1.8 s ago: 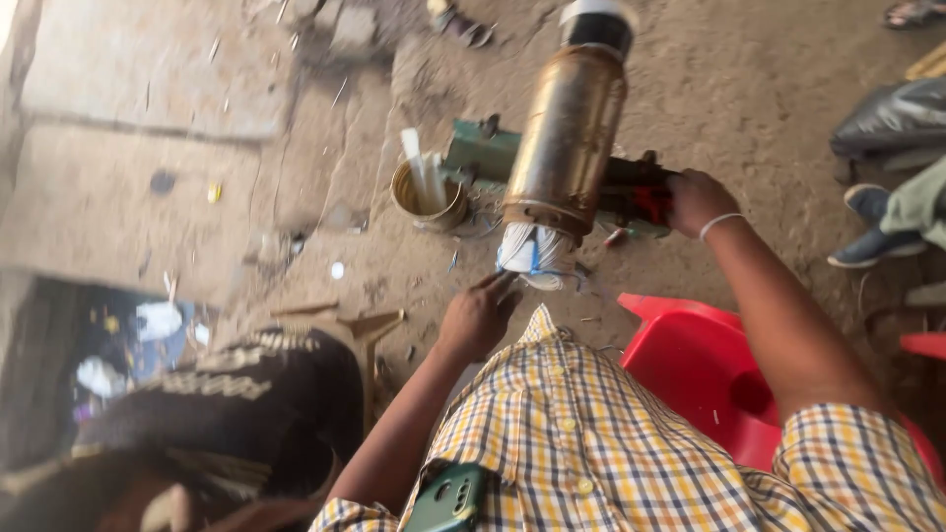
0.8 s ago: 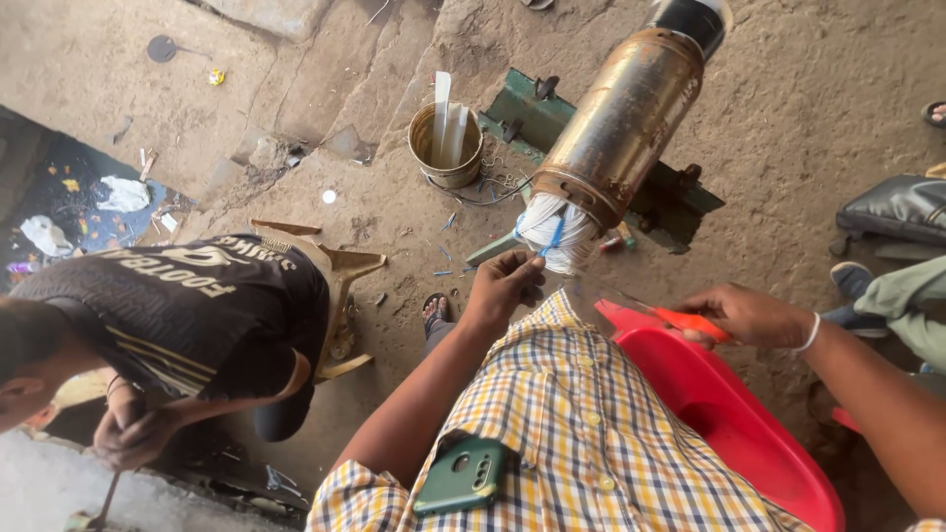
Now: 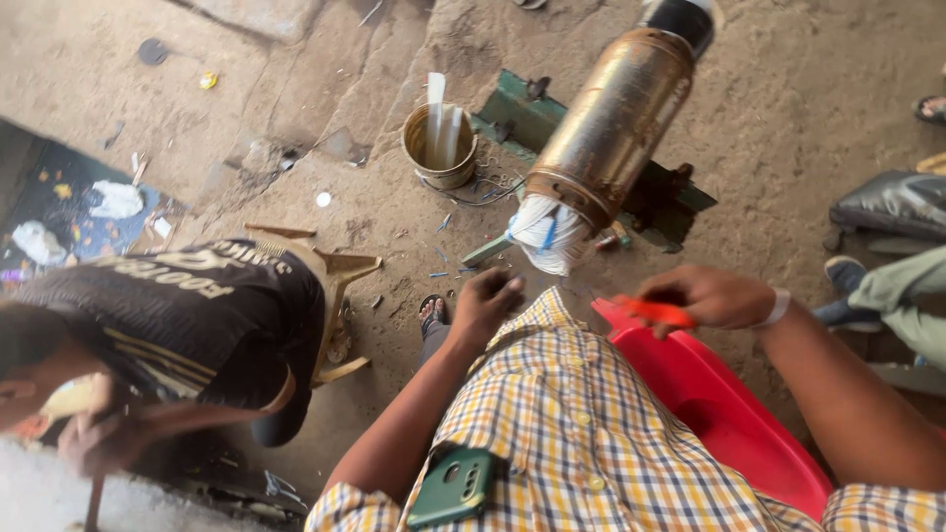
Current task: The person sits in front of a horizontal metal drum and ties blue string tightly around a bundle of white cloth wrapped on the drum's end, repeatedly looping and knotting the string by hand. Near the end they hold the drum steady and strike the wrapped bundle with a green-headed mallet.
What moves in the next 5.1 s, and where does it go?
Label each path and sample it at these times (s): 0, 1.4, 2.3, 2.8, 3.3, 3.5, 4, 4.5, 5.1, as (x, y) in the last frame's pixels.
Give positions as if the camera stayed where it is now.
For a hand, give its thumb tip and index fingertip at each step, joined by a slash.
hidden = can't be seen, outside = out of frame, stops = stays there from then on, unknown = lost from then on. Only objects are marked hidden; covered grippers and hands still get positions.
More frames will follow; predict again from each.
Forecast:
red-handled scissors: (650, 310) (663, 207) stops
blue string: hidden (526, 275) (576, 241) (603, 222) (568, 237) (562, 232) (582, 231) (563, 223) (542, 242)
left hand: (518, 282)/(520, 287) (506, 267)/(502, 252) (537, 318)/(542, 316) (519, 248)/(529, 238) (523, 244)/(530, 235) (525, 245)/(531, 236) (525, 244)/(528, 242) (527, 242)/(530, 239) (493, 276)/(505, 270)
right hand: (663, 325)/(638, 309) (643, 260)/(643, 256) (569, 318)/(572, 293) (603, 251)/(604, 241) (589, 254)/(580, 246) (575, 240)/(567, 233) (594, 245)/(592, 238) (570, 227)/(565, 224) (572, 235)/(563, 246)

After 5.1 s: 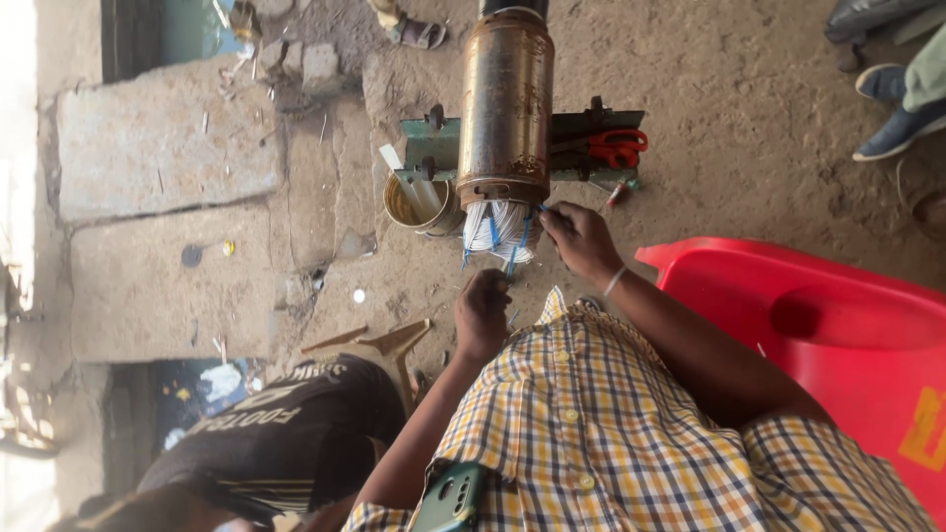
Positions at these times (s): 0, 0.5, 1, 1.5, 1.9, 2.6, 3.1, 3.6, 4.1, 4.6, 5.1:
blue string: (523, 236) (519, 257) (528, 232) (533, 219) (547, 231) (529, 241) (522, 239) (535, 246) (531, 253) (541, 241) (542, 253)
left hand: (497, 290)/(505, 279) (523, 305)/(529, 300) (501, 226)/(461, 157) (499, 231)/(451, 174) (536, 252)/(481, 197) (527, 226)/(515, 181) (519, 248)/(519, 231) (520, 257)/(524, 249) (524, 308)/(531, 296) (511, 277)/(519, 258) (517, 268)/(526, 252)
right hand: (545, 216)/(545, 229) (526, 267)/(514, 270) (512, 255)/(564, 231) (520, 235)/(534, 225) (540, 264)/(585, 226) (525, 261)/(535, 272) (531, 261)/(524, 262) (548, 266)/(543, 261) (550, 266)/(543, 253) (535, 266)/(536, 263) (531, 266)/(534, 263)

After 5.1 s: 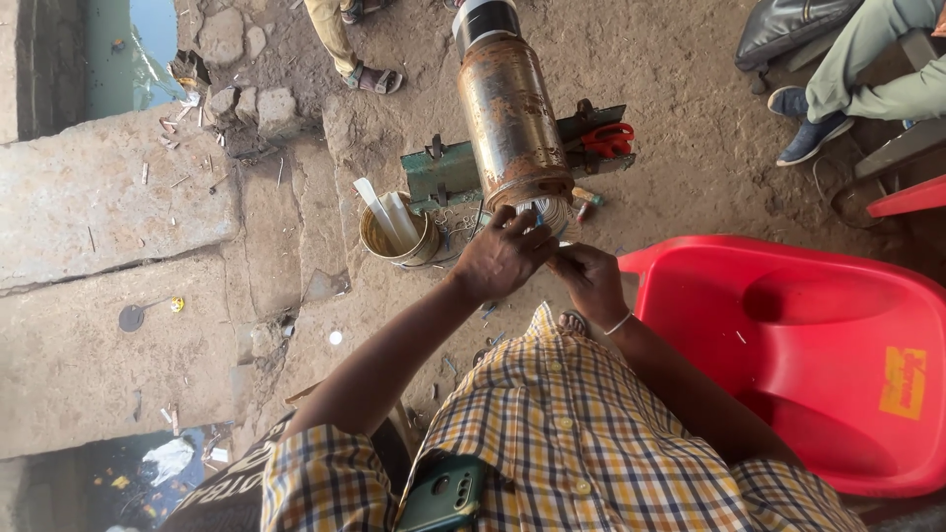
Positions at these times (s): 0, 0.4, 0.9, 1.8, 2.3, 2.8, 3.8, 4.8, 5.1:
blue string: (562, 244) (553, 237) (542, 230) (530, 235) (542, 250) stops
left hand: (543, 260)/(548, 243) (553, 250)/(552, 242) (541, 256)/(529, 253) (518, 248)/(530, 259) (539, 275)/(554, 263) (549, 262)/(558, 252) (549, 265)/(553, 260) (543, 267)/(550, 254) (539, 260)/(552, 246)
right hand: (551, 259)/(551, 257) (552, 256)/(551, 257) (553, 256)/(549, 259) (534, 259)/(531, 253) (556, 279)/(553, 274) (562, 271)/(563, 267) (553, 268)/(559, 266) (557, 264)/(565, 260) (554, 262)/(556, 252)

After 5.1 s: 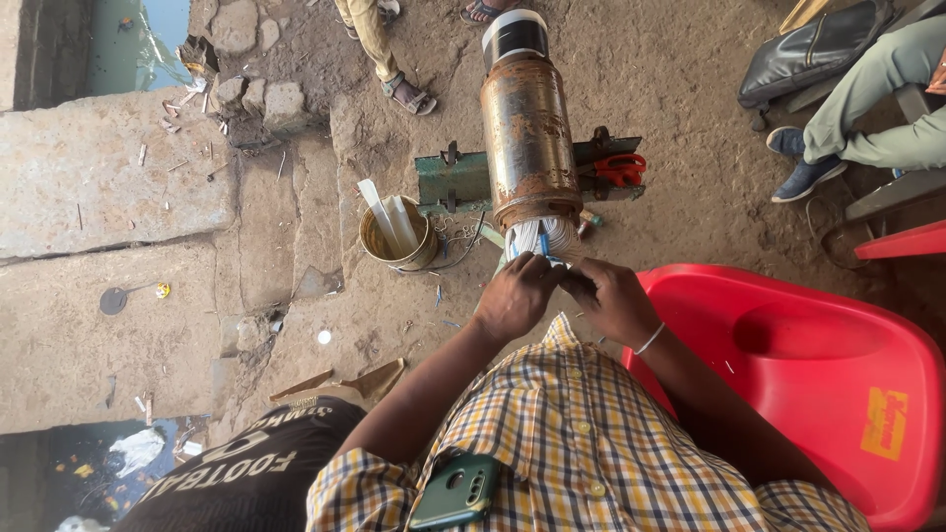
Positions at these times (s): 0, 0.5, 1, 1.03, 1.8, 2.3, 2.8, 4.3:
red-handled scissors: (615, 170) (615, 170) (615, 170) (615, 170) (615, 170) (615, 164) (735, 219) (638, 271)
blue string: (554, 263) (545, 265) (537, 263) (537, 262) (530, 264) (533, 245) (536, 247) (505, 300)
left hand: (550, 279)/(563, 266) (531, 287)/(534, 281) (561, 299)/(560, 294) (560, 296)/(560, 292) (512, 266)/(516, 277) (542, 244)/(532, 254) (540, 252)/(540, 251) (506, 309)/(511, 306)
right hand: (565, 283)/(567, 272) (561, 268)/(569, 271) (550, 250)/(562, 278) (549, 248)/(559, 274) (631, 179)/(642, 187) (627, 165)/(625, 151) (754, 231)/(716, 218) (658, 282)/(622, 279)

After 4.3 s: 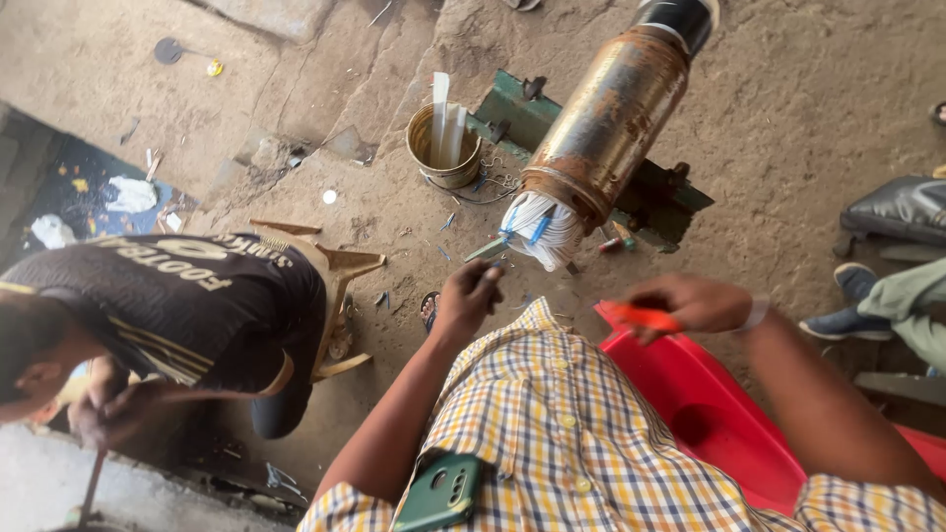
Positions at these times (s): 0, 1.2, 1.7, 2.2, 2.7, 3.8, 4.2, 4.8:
red-handled scissors: (636, 315) (657, 220) stops
rusty metal drum with white windings: (606, 129) (606, 129) (597, 131) (599, 130) (594, 137) stops
blue string: (500, 263) (539, 279) (588, 284) (607, 284) hidden (608, 317) (602, 283) (593, 229)
left hand: (495, 271)/(502, 272) (541, 286)/(547, 272) (526, 261)/(562, 225) (510, 254)/(539, 207) (498, 243)/(506, 203) (501, 272)/(503, 225) (514, 257)/(535, 226) (515, 240)/(532, 216)
right hand: (647, 335)/(618, 311) (537, 311)/(553, 284) (523, 286)/(563, 248) (545, 275)/(574, 246) (584, 218)/(547, 194) (553, 301)/(587, 275) (512, 285)/(552, 241) (605, 256)/(603, 246)

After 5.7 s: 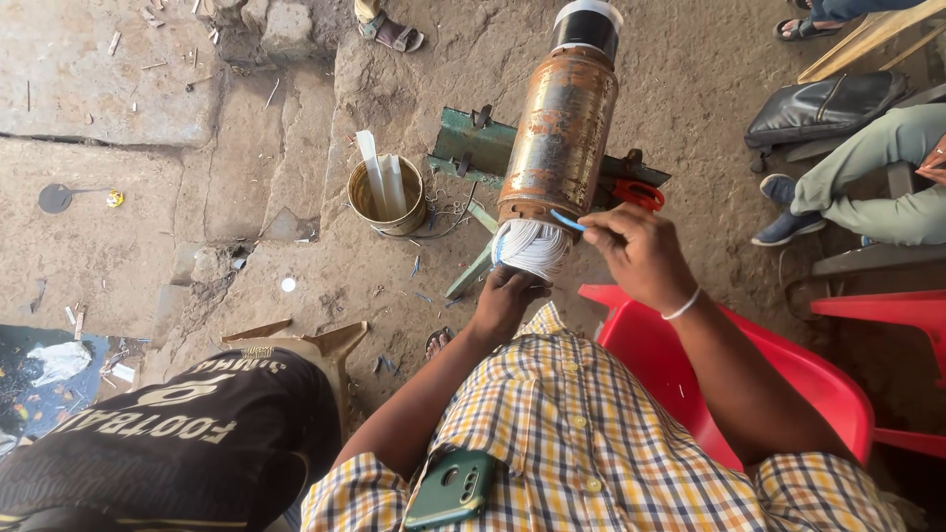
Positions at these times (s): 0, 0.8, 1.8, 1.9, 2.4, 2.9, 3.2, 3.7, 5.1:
blue string: (568, 222) (536, 230) (557, 222) (556, 220) (553, 218) (553, 216) (546, 216) (530, 248) (545, 257)
left hand: (527, 272)/(538, 269) (528, 262)/(538, 264) (509, 276)/(516, 275) (515, 272)/(519, 269) (530, 253)/(542, 250) (536, 256)/(547, 254) (531, 257)/(541, 256) (518, 311)/(521, 317) (543, 253)/(550, 258)
right hand: (584, 229)/(585, 222) (537, 229)/(546, 227) (556, 244)/(559, 234) (556, 239)/(556, 230) (555, 235)/(553, 228) (549, 234)/(548, 229) (539, 227)/(542, 225) (556, 219)/(556, 194) (539, 251)/(546, 225)

